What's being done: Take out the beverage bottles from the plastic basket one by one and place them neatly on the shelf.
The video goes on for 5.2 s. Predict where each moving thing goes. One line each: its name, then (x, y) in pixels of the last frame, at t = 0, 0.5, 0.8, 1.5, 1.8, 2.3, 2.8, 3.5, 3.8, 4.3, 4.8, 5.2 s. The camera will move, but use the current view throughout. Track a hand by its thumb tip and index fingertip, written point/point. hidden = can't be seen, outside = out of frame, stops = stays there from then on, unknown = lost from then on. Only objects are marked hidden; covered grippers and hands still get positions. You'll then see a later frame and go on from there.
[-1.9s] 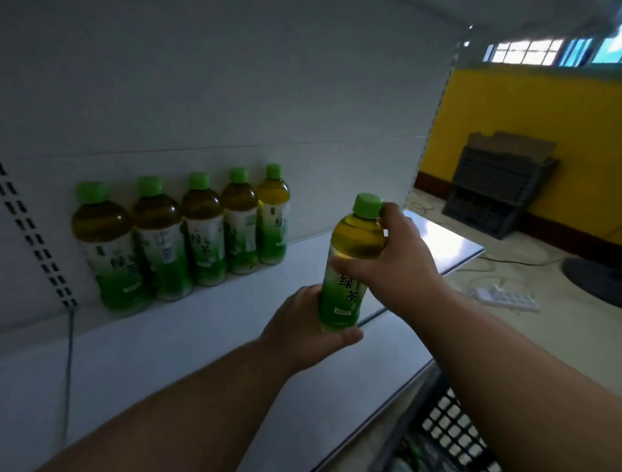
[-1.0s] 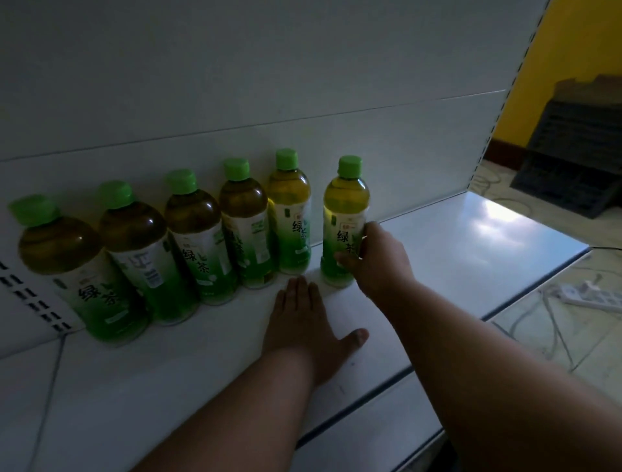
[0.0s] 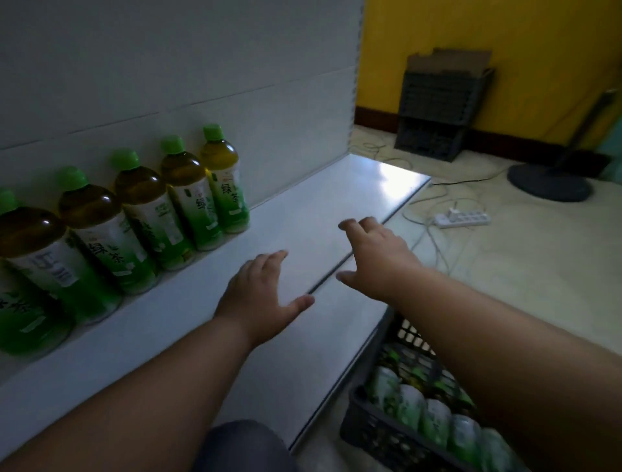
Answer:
green tea bottle: (386, 384) (386, 384) (386, 384) (382, 390) (394, 377) (402, 329) outside (36, 314) (29, 299) (16, 307) stops
left hand: (311, 294)/(284, 248) (430, 404)/(408, 340) (417, 385)/(390, 327) (411, 383)/(386, 331) (415, 387)/(386, 329) (380, 384)/(336, 320) (112, 444)/(43, 365) (105, 398)/(38, 365) (109, 396)/(39, 366) (170, 433)/(125, 364) (438, 404)/(399, 336) (425, 381)/(397, 326)
right hand: (335, 275)/(342, 223) (431, 389)/(450, 352) (404, 381)/(423, 356) (375, 367)/(395, 363) (382, 364)/(396, 358) (380, 315)/(404, 279) outside (49, 363)/(81, 326) (40, 350)/(76, 308) (163, 377)/(183, 297) (449, 377)/(473, 331) (424, 368)/(441, 356)

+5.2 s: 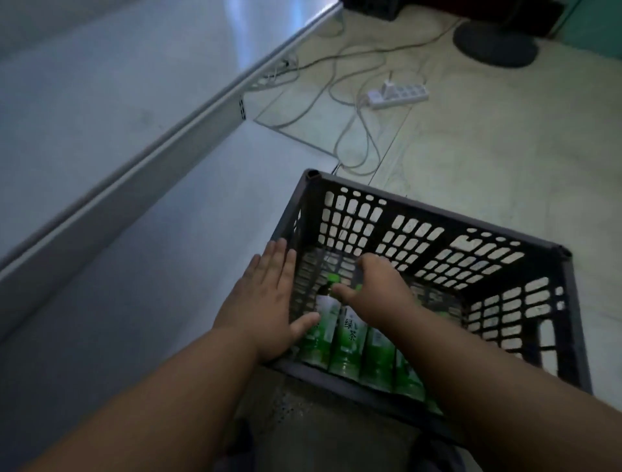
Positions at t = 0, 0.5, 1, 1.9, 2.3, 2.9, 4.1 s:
green tea bottle: (322, 321) (321, 324) (336, 279) hidden hidden outside hidden
right hand: (330, 286)/(353, 266) (307, 298)/(336, 289) (323, 263)/(351, 238) unknown

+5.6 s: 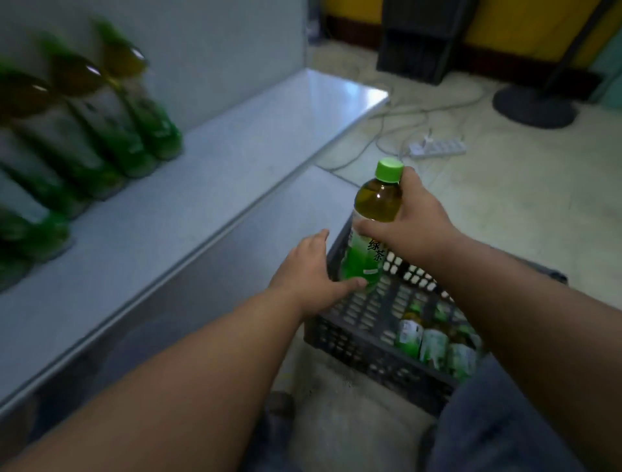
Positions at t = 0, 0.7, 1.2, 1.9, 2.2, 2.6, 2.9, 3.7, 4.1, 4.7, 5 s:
green tea bottle: (371, 226) (48, 179) (66, 190) (47, 168) stops
green tea bottle: (409, 333) (409, 333) (409, 333) (409, 333) (409, 333) (409, 333) (409, 333) (409, 330) (422, 291) (214, 166) (97, 166)
left hand: (366, 282)/(330, 228) (150, 256)/(88, 232) (138, 261)/(73, 245) (140, 263)/(77, 248) (223, 246)/(190, 206) (417, 286)/(396, 234) (436, 308)/(412, 258) (428, 302)/(403, 262) (428, 305)/(401, 262) (257, 236)/(221, 197) (182, 238)/(119, 211)
right hand: (353, 222)/(380, 186) (40, 189)/(47, 117) (109, 229)/(119, 204) (99, 233)/(99, 196) (225, 236)/(231, 178) (435, 283)/(465, 241) (442, 307)/(462, 289) (404, 308)/(430, 300) (411, 280)/(429, 267) (196, 179)/(201, 112) (87, 179)/(72, 113)

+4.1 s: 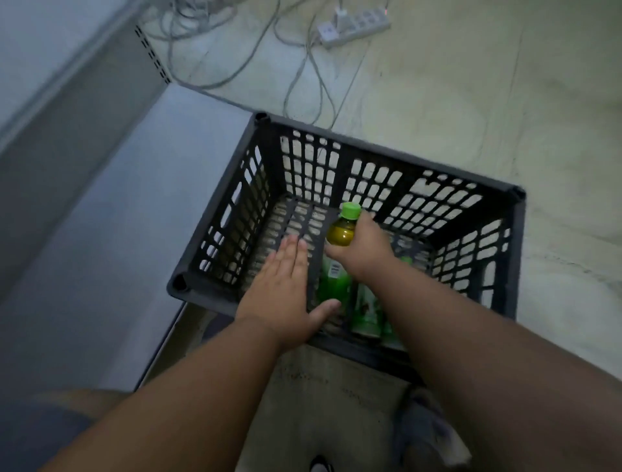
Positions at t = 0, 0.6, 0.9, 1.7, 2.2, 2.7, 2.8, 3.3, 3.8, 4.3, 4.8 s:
green tea bottle: (338, 261) hidden hidden outside outside stops
green tea bottle: (368, 309) (368, 309) (368, 309) (368, 309) (368, 309) (368, 309) (368, 309) (368, 309) (372, 295) (376, 247) hidden

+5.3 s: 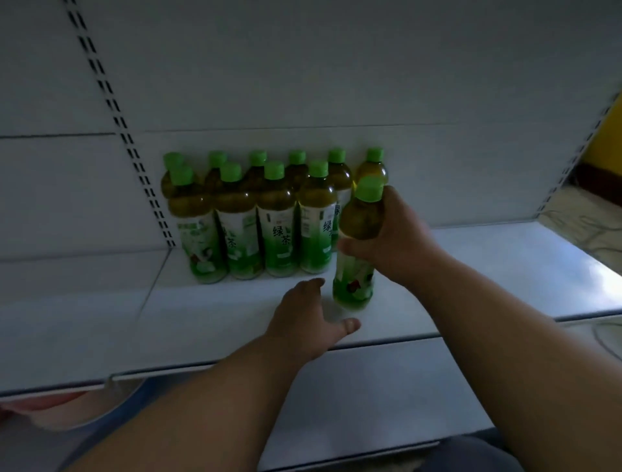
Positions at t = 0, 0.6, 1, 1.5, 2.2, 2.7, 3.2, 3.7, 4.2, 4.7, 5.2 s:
green tea bottle: (358, 245) (356, 231) (354, 215) stops
green tea bottle: outside outside outside outside outside outside outside outside (601, 326) (405, 235) (397, 216)
left hand: (360, 319)/(318, 273) (353, 311)/(317, 275) (354, 313)/(318, 276) (532, 413)/(513, 343) outside outside outside outside (578, 388)/(514, 315) (396, 300)/(350, 266) (397, 308)/(356, 268)
right hand: (334, 245)/(357, 203) (345, 260)/(369, 239) (341, 242)/(369, 218) (554, 432)/(608, 361) outside outside outside outside (574, 324)/(591, 274) (388, 234)/(411, 205) (387, 236)/(406, 223)

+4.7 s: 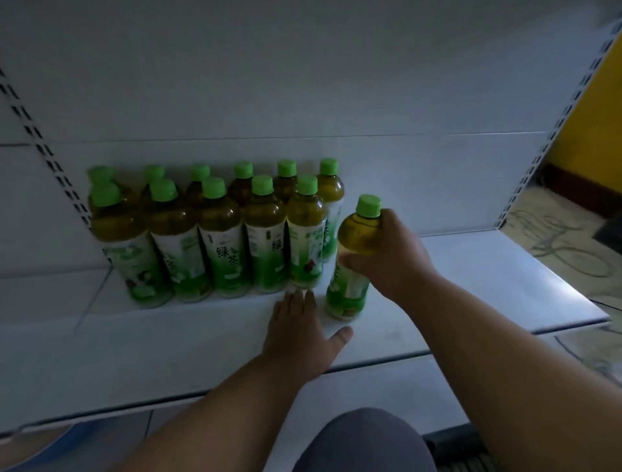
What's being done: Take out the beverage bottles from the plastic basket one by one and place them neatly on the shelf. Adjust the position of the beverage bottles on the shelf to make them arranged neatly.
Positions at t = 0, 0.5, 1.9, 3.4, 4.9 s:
green tea bottle: (129, 248) (129, 248) (129, 248) (107, 252) (107, 259)
green tea bottle: (354, 259) (351, 234) (336, 221) stops
left hand: (350, 323)/(305, 285) (351, 330)/(312, 286) (127, 336)/(105, 292) (130, 334)/(99, 287) (108, 188)/(113, 159)
right hand: (338, 256)/(363, 224) (342, 254)/(363, 239) (68, 273)/(96, 237) (75, 200)/(84, 184) (155, 199)/(159, 181)

